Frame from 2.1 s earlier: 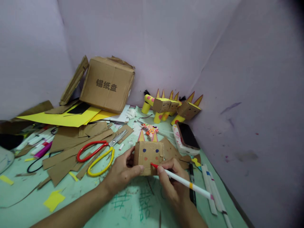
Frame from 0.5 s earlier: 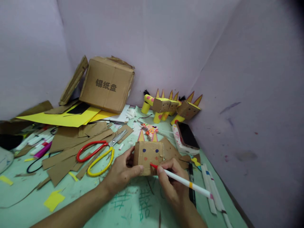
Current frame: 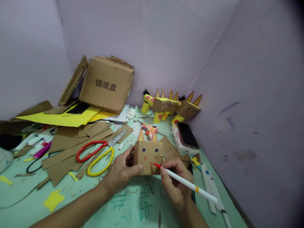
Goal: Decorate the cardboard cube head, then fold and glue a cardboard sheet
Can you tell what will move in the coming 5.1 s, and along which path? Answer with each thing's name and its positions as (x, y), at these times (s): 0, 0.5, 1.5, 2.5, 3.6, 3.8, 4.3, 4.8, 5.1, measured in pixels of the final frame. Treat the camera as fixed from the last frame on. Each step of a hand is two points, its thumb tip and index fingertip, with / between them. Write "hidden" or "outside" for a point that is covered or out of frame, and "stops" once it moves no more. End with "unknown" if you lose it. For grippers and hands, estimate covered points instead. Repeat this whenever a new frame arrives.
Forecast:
white marker with red tip: (185, 182) (185, 181) (181, 181) (181, 180) (180, 178) (180, 179) (182, 177) (195, 181) (189, 180)
right hand: (162, 168)/(163, 171) (164, 168)/(163, 174) (161, 168)/(161, 175) (160, 167)/(160, 175) (159, 165)/(160, 173) (159, 166)/(160, 174) (161, 165)/(162, 174) (174, 163)/(171, 171) (169, 164)/(166, 172)

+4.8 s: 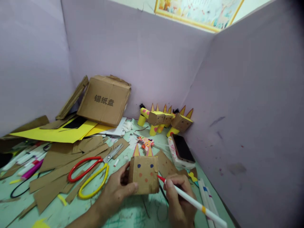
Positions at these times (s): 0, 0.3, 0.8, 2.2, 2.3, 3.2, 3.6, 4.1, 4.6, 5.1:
white marker with red tip: (190, 200) (184, 200) (178, 197) stops
right hand: (168, 181)/(167, 189) (164, 182)/(162, 191) (156, 183)/(157, 192) (154, 185)/(155, 194) (155, 185)/(156, 194) (157, 182)/(157, 191) (154, 183)/(155, 192) (154, 184)/(155, 194) (155, 183)/(157, 194) (154, 184)/(154, 194)

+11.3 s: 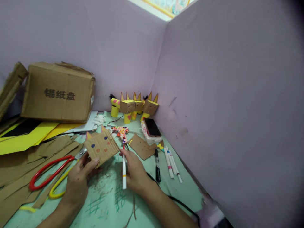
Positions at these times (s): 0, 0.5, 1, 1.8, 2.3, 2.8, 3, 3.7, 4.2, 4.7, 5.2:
cardboard cube head with ears: (102, 148) (102, 148) (102, 147) (102, 150) (104, 150) (109, 154) (110, 154) (109, 155) (111, 155) (112, 157) (113, 158)
white marker with red tip: (124, 169) (121, 170) (109, 178) stops
black pen: (157, 166) (157, 166) (157, 166) (157, 166) (157, 166) (157, 169) (169, 147) (140, 169) (154, 160) (151, 158) (149, 161)
left hand: (101, 156)/(97, 147) (102, 156)/(98, 152) (103, 156)/(98, 151) (99, 157)/(96, 147) (101, 157)/(96, 146) (102, 160)/(101, 148) (103, 161)/(103, 148) (104, 161)/(107, 148) (109, 163)/(107, 148) (109, 166)/(104, 148) (111, 166)/(105, 148)
right hand: (122, 172)/(118, 151) (124, 171)/(117, 154) (126, 170)/(120, 151) (128, 166)/(118, 158) (175, 151)/(169, 148) (161, 156)/(155, 157) (156, 148)/(158, 146) (120, 166)/(118, 159) (133, 153)/(131, 158) (132, 149)/(132, 155) (129, 153)/(129, 160)

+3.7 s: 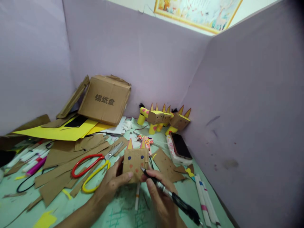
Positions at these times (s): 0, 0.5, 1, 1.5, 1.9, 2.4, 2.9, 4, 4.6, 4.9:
cardboard cube head with ears: (136, 165) (138, 165) (139, 169) stops
black pen: (171, 196) (192, 193) (189, 189) (185, 191) (184, 192) (187, 197) (184, 194) (183, 194) (186, 193) (184, 190)
left hand: (133, 171)/(134, 156) (137, 174)/(134, 156) (137, 178)/(132, 156) stops
right hand: (147, 182)/(146, 173) (163, 172)/(161, 177) (163, 167)/(161, 174) (159, 171)/(158, 179) (158, 171)/(157, 178) (160, 173)/(158, 179) (157, 172)/(156, 179) (156, 172)/(155, 178) (159, 171)/(157, 179) (157, 170)/(156, 178)

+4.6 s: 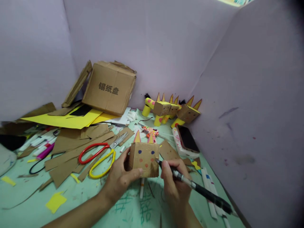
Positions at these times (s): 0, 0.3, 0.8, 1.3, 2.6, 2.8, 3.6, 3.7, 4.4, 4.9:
black pen: (194, 186) (191, 182) (195, 186) (176, 177) (176, 179) (175, 179) (208, 177) (209, 176) (188, 177) (188, 177)
left hand: (143, 167)/(137, 146) (142, 169)/(137, 147) (142, 169)/(137, 147) (145, 168)/(140, 148) (145, 169)/(140, 148) (145, 170)/(140, 149) (139, 163)/(137, 148) (139, 162)/(137, 148) (142, 167)/(138, 147) (142, 167)/(138, 146)
right hand: (166, 162)/(164, 170) (163, 161)/(162, 169) (165, 162)/(164, 169) (148, 161)/(147, 167) (148, 163)/(148, 168) (147, 162)/(146, 167) (178, 154)/(177, 163) (179, 154)/(178, 162) (162, 160)/(160, 167) (162, 158)/(161, 165)

